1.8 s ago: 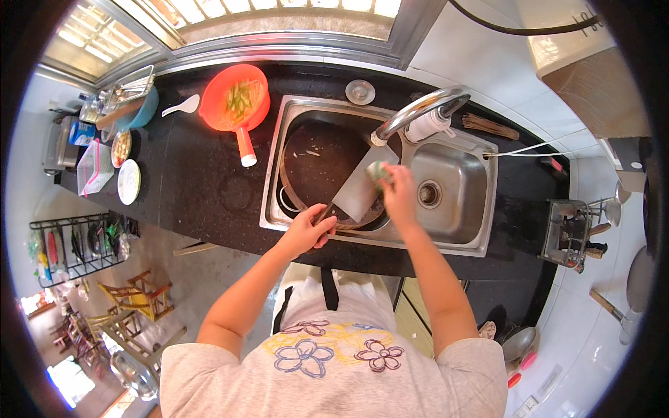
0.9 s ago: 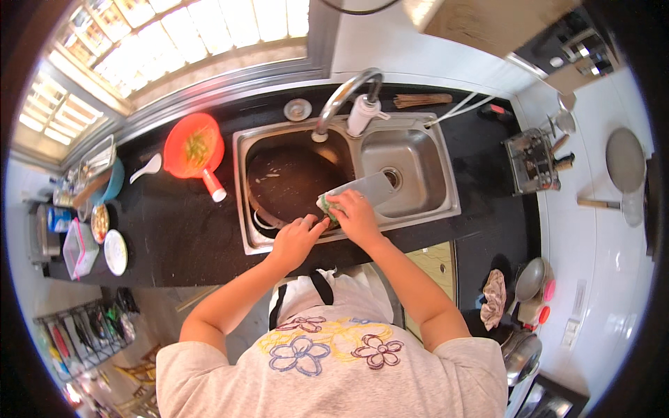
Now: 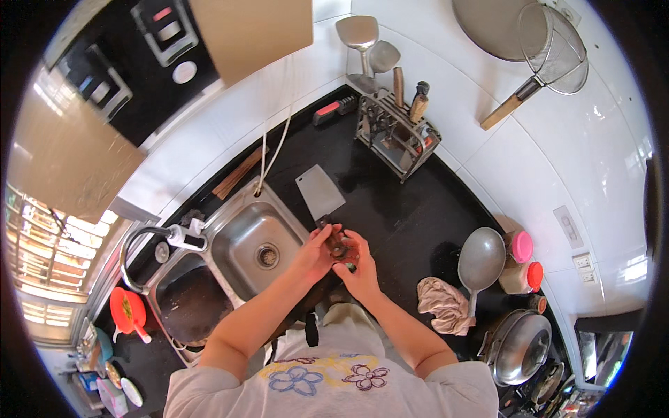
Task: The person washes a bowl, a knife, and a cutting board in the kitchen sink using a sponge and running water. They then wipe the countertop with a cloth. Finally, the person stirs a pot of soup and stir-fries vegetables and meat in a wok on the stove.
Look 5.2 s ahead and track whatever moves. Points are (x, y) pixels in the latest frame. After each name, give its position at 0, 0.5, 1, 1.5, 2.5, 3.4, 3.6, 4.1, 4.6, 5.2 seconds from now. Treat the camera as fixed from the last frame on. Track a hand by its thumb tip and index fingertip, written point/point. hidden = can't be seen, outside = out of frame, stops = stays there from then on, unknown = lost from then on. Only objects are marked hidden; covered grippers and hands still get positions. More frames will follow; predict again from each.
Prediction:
steel cleaver with dark handle: (323, 203) (421, 110) (423, 109) (420, 103) (410, 114) (410, 114) (410, 114) (410, 114) hidden hidden
green striped dishcloth: (340, 249) (347, 254) (347, 254) (347, 254) (347, 254) (347, 254) (347, 254) (360, 255) (183, 303) (206, 274)
round wooden cutting board: (193, 305) (193, 305) (193, 305) (193, 305) (193, 305) (193, 305) (193, 305) (193, 305) (187, 315) (182, 314)
white faucet lever: (197, 226) (197, 226) (197, 226) (197, 226) (197, 226) (213, 226) (211, 226) (202, 231) (202, 231) hidden
left hand: (325, 226)/(335, 228) (448, 142)/(441, 141) (451, 129)/(450, 134) (418, 114)/(423, 116) (244, 262)/(245, 257) (185, 283)/(188, 276) (184, 278)/(185, 272) (198, 311)/(192, 301) (187, 327)/(180, 320) (188, 336)/(177, 329)
right hand: (336, 258)/(346, 238) (449, 156)/(455, 146) (459, 138)/(461, 128) (419, 103)/(431, 94) (312, 149)/(312, 138) (237, 214)/(238, 214) (242, 215)/(243, 214) (353, 243)/(357, 232) (201, 304)/(204, 289) (218, 271)/(223, 264)

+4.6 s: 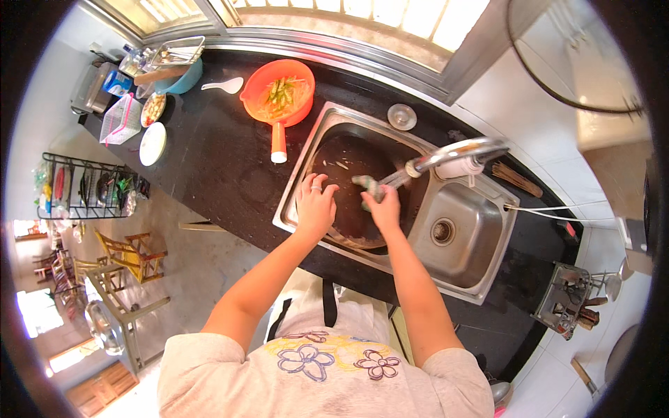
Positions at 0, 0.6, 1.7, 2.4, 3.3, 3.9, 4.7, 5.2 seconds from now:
green striped dishcloth: (369, 187) (396, 178) (393, 187) (333, 140) (363, 151) (350, 143) (371, 157) (383, 166)
left hand: (330, 199)/(334, 187) (316, 204)/(315, 186) (315, 204)/(312, 185) (312, 203)/(307, 182) stops
right hand: (365, 196)/(382, 188) (393, 180)/(402, 180) (392, 190)/(397, 184) (339, 154)/(341, 148) (366, 163)/(369, 158) (354, 155)/(357, 150) (384, 202)/(386, 199) (380, 170)/(385, 168)

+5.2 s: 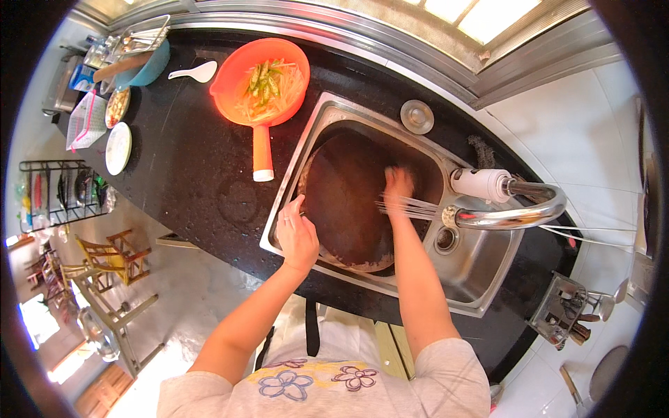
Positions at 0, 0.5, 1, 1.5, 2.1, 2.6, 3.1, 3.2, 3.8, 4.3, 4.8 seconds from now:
green striped dishcloth: (392, 172) (374, 173) (390, 196) (393, 220) (405, 217) (395, 206) (417, 224) (417, 229) (428, 226) (475, 202) (377, 294)
white faucet lever: hidden hidden hidden hidden hidden hidden hidden hidden (482, 184) (488, 185) (496, 201)
left hand: (304, 219)/(300, 196) (301, 220)/(300, 197) (382, 185)/(379, 196) (395, 202)/(405, 226) (416, 232)/(413, 237) (396, 216)/(388, 209) (419, 231)/(416, 242) (424, 245)/(418, 248) (431, 240)/(421, 231) (307, 223)/(291, 206) (306, 211)/(306, 220)
right hand: (385, 172)/(390, 169) (371, 177)/(378, 170) (393, 219)/(393, 201) (406, 201)/(400, 192) (394, 189)/(385, 192) (407, 173)/(404, 179) (410, 196)/(397, 186) (406, 200)/(392, 195) (451, 192)/(437, 205) (489, 179)/(484, 175) (383, 257)/(366, 266)

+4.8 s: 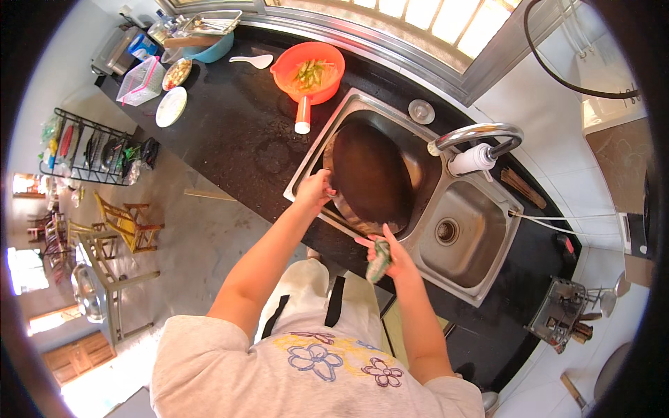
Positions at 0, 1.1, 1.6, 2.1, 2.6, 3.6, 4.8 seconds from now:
green striped dishcloth: (378, 261) (369, 240) (362, 208) (331, 215) (332, 217) (348, 172) (319, 236)
round wooden cutting board: (370, 176) (354, 196) (358, 197) (359, 197) (359, 199) (353, 214) (354, 213)
left hand: (327, 172)/(326, 180) (306, 224)/(306, 227) (304, 223)/(305, 228) (304, 226)/(304, 232) (305, 232)/(305, 238) (296, 243)/(293, 250) (288, 237)/(286, 250)
right hand: (387, 224)/(371, 234) (384, 232)/(386, 223) (383, 219)/(371, 204) (341, 234)/(347, 218) (324, 242)/(312, 219) (348, 161)/(348, 154) (322, 249)/(326, 230)

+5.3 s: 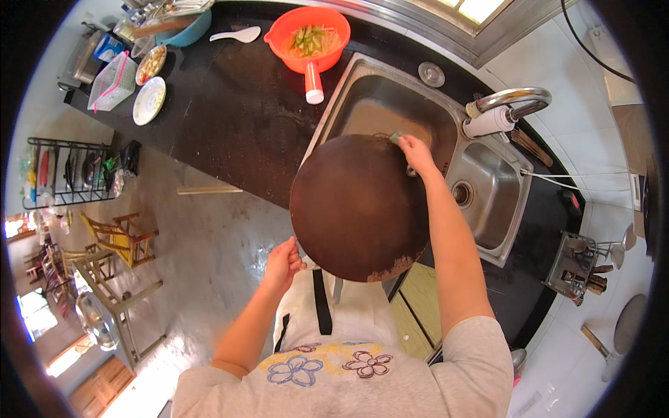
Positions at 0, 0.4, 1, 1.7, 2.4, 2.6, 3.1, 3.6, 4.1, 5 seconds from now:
green striped dishcloth: (400, 144) (424, 174) (496, 290) (512, 360) (512, 386) (527, 374) (543, 356) (565, 346) (567, 328) (531, 317)
round wooden cutting board: (361, 207) (356, 209) (477, 253) (526, 324) (553, 355) (563, 345) (574, 325) (583, 312) (592, 291) (590, 278)
left hand: (291, 236)/(290, 251) (278, 223)/(282, 236) (461, 229)/(445, 234) (558, 317)/(554, 310) (579, 352)/(582, 344) (585, 343)/(589, 335) (595, 321)/(598, 314) (606, 294)/(608, 290) (591, 309)/(605, 303) (535, 316)/(547, 305)
right hand: (397, 141)/(403, 138) (406, 164)/(411, 169) (508, 285)/(510, 273) (514, 353)/(523, 352) (520, 374)/(519, 389) (534, 364)/(533, 379) (549, 347)/(549, 361) (570, 334)/(572, 346) (566, 326)/(574, 324) (534, 319)/(536, 314)

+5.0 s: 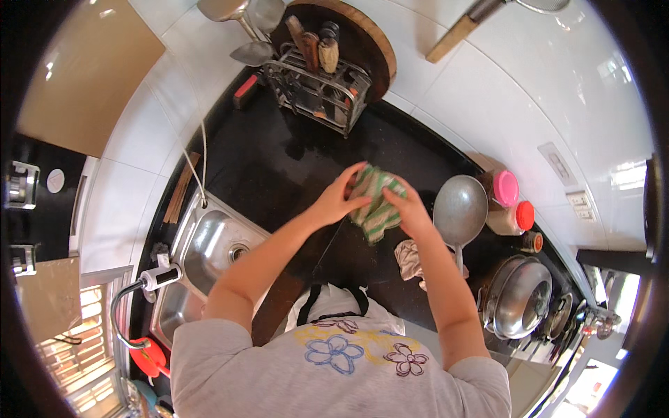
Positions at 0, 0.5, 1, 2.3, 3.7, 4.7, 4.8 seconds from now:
green striped dishcloth: (375, 201) (352, 245) (363, 245) (477, 319) (508, 336) (515, 341) (515, 339)
left hand: (370, 202)/(364, 166) (365, 263)/(354, 235) (367, 258)/(365, 234) (461, 332)/(474, 322) (498, 346)/(510, 338) (504, 353)/(515, 347) (503, 352)/(513, 346)
right hand: (384, 189)/(385, 174) (362, 289)/(363, 269) (365, 284)/(373, 265) (458, 341)/(469, 331) (500, 351)/(510, 341) (504, 352)/(517, 345) (502, 352)/(515, 344)

